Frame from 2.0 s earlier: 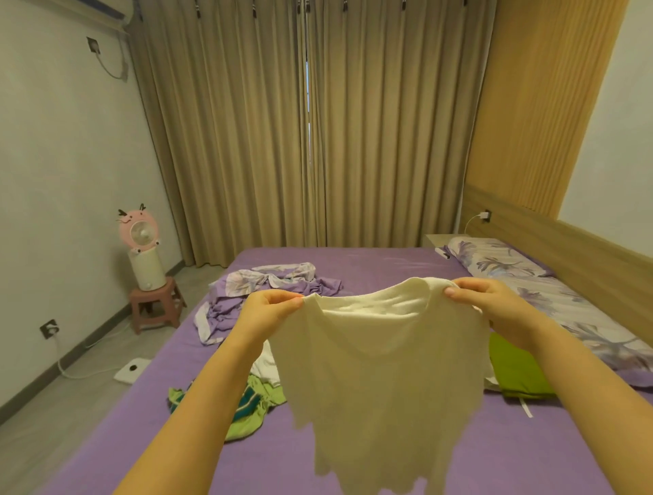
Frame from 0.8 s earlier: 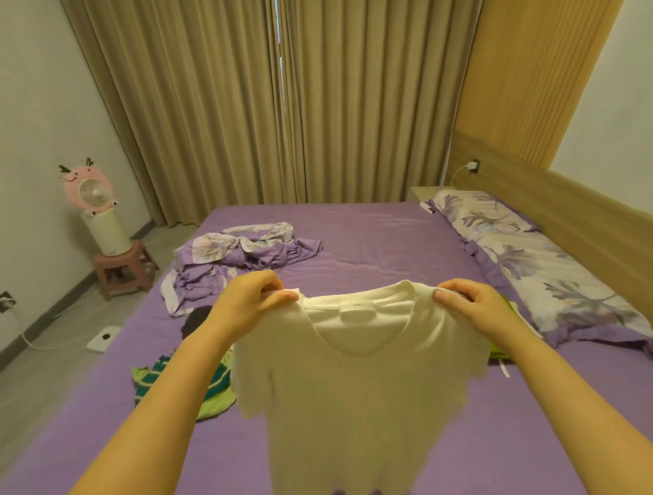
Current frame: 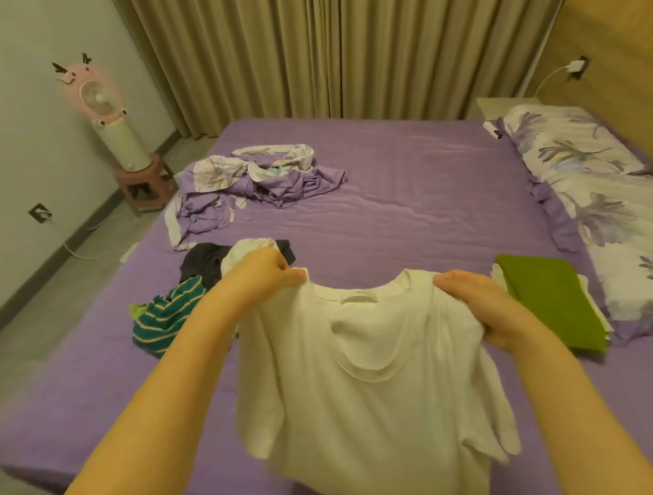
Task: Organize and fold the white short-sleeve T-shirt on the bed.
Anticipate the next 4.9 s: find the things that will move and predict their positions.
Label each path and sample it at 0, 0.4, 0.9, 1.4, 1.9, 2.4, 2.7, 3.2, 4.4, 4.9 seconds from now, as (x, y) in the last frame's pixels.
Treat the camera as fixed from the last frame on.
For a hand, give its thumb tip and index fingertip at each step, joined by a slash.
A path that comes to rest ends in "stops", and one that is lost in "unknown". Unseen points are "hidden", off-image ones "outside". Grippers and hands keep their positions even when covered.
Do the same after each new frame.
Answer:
white V-neck short-sleeve T-shirt: (372, 408) (350, 381) (356, 338) (369, 346) (376, 349) (374, 349) (362, 346) (354, 339) (363, 353) (363, 368)
left hand: (305, 269)/(279, 283) (317, 310)/(315, 318) (326, 261)/(325, 258) (385, 308)/(393, 295) (419, 315)/(408, 288) (398, 314)/(393, 292) (353, 315)/(350, 300) (298, 288)/(296, 292) (333, 396)/(331, 371) (303, 441)/(296, 425)
right hand: (431, 279)/(433, 292) (395, 324)/(396, 326) (408, 268)/(408, 267) (411, 316)/(417, 318) (446, 302)/(448, 298) (400, 317)/(401, 299) (365, 306)/(370, 315) (318, 308)/(320, 292) (346, 380)/(358, 378) (352, 459)/(346, 427)

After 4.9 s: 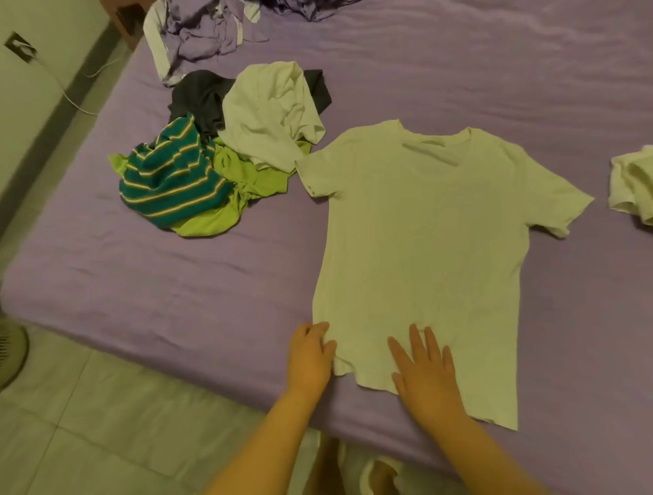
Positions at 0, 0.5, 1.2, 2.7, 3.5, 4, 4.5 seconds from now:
white V-neck short-sleeve T-shirt: (423, 260) (418, 263) (412, 267) (425, 263) (432, 253) (439, 243) (444, 238)
left hand: (331, 339)/(323, 319) (309, 332)/(314, 322) (301, 341)/(295, 345) (456, 372)/(430, 386) (492, 217)/(500, 184) (533, 193)/(535, 145) (535, 190)/(528, 147)
right hand: (393, 367)/(390, 330) (363, 354)/(367, 327) (359, 365)/(365, 340) (515, 383)/(509, 362) (510, 238)/(519, 231) (563, 185)/(572, 187) (561, 184)/(587, 167)

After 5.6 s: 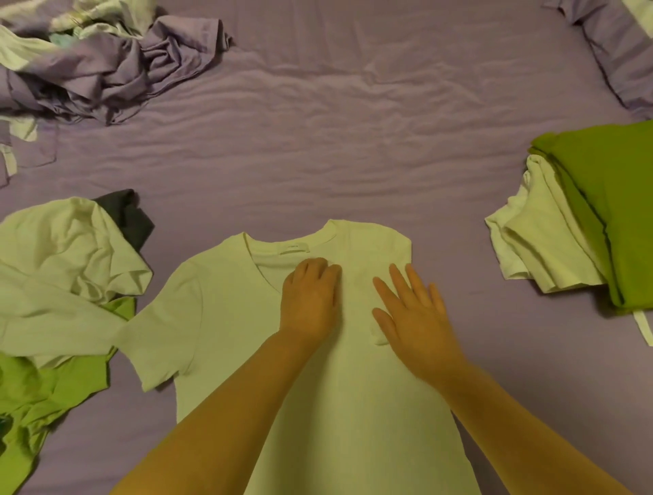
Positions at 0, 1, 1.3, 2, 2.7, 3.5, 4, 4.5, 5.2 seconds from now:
white V-neck short-sleeve T-shirt: (326, 393) (308, 367) (293, 379) (285, 409) (304, 430) (323, 467) (323, 476) (293, 401) (297, 321)
left hand: (333, 280)/(336, 260) (296, 300)/(283, 260) (235, 306)/(214, 269) (173, 284)/(171, 289) (247, 344)/(227, 305) outside outside (276, 418)/(254, 428) (243, 226)/(213, 242)
right hand: (376, 305)/(375, 274) (293, 267)/(302, 237) (261, 290)/(275, 255) (215, 346)/(232, 300) (259, 392)/(271, 338) outside outside (330, 427)/(338, 419) (313, 220)/(323, 223)

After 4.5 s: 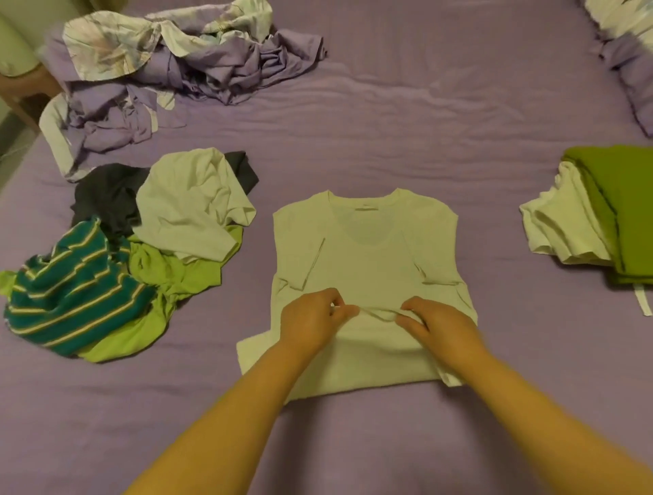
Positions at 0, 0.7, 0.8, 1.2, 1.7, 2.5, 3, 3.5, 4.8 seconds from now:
white V-neck short-sleeve T-shirt: (369, 296) (367, 248) (367, 254) (369, 251) (372, 251) (363, 251) (341, 244) (336, 256) (337, 243)
left hand: (358, 304)/(339, 311) (334, 184)/(314, 190) (331, 190)/(318, 197) (331, 195)/(313, 199) (339, 191)/(329, 177) (426, 230)/(416, 202) (363, 214)/(370, 223) (364, 251)/(347, 239) (308, 207)/(313, 213)
right hand: (396, 314)/(399, 315) (388, 185)/(392, 191) (381, 196)/(386, 191) (409, 219)/(403, 199) (419, 218)/(422, 205) (435, 230)/(458, 212) (372, 216)/(358, 200) (356, 223)/(348, 223) (373, 215)/(370, 206)

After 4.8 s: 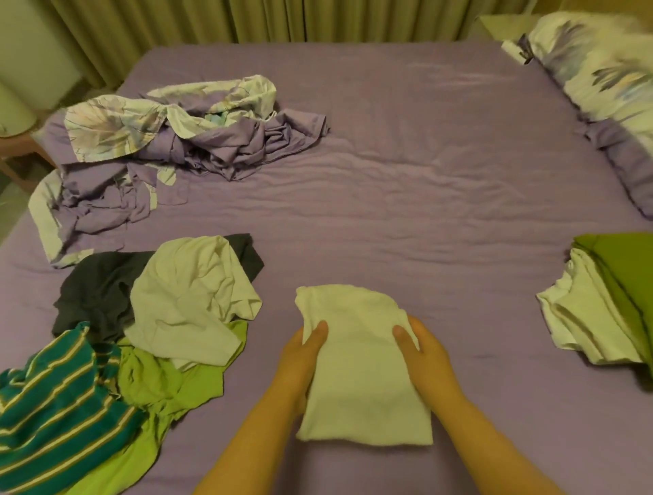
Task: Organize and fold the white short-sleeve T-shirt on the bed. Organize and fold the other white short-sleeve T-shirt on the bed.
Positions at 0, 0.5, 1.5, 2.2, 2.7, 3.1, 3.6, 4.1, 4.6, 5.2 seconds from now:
white V-neck short-sleeve T-shirt: (362, 367) (592, 345) outside outside stops
white crumpled short-sleeve T-shirt: (194, 299) (194, 299) (194, 299) (194, 299) (194, 299) (194, 299) (194, 299) (194, 299) (194, 299) (178, 289)
left hand: (326, 320)/(330, 320) (552, 287)/(544, 285) outside/(646, 261) (623, 371)/(586, 353) outside outside unknown
right hand: (396, 325)/(392, 315) (632, 303)/(619, 281) outside outside/(646, 337) outside outside unknown

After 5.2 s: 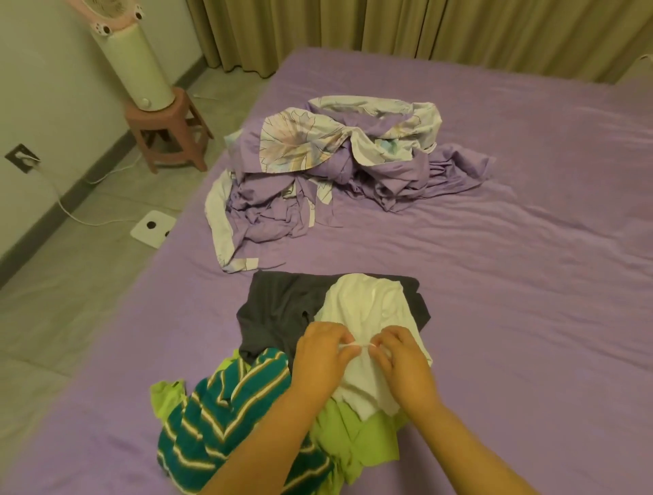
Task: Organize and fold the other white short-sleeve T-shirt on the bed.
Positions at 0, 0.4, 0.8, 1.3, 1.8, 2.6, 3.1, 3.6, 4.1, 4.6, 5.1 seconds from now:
white crumpled short-sleeve T-shirt: (369, 337) (470, 374) hidden hidden hidden hidden hidden hidden hidden hidden hidden
left hand: (358, 340)/(353, 339) (516, 236)/(496, 244) unknown
right hand: (373, 343)/(369, 345) (501, 303)/(541, 213) unknown

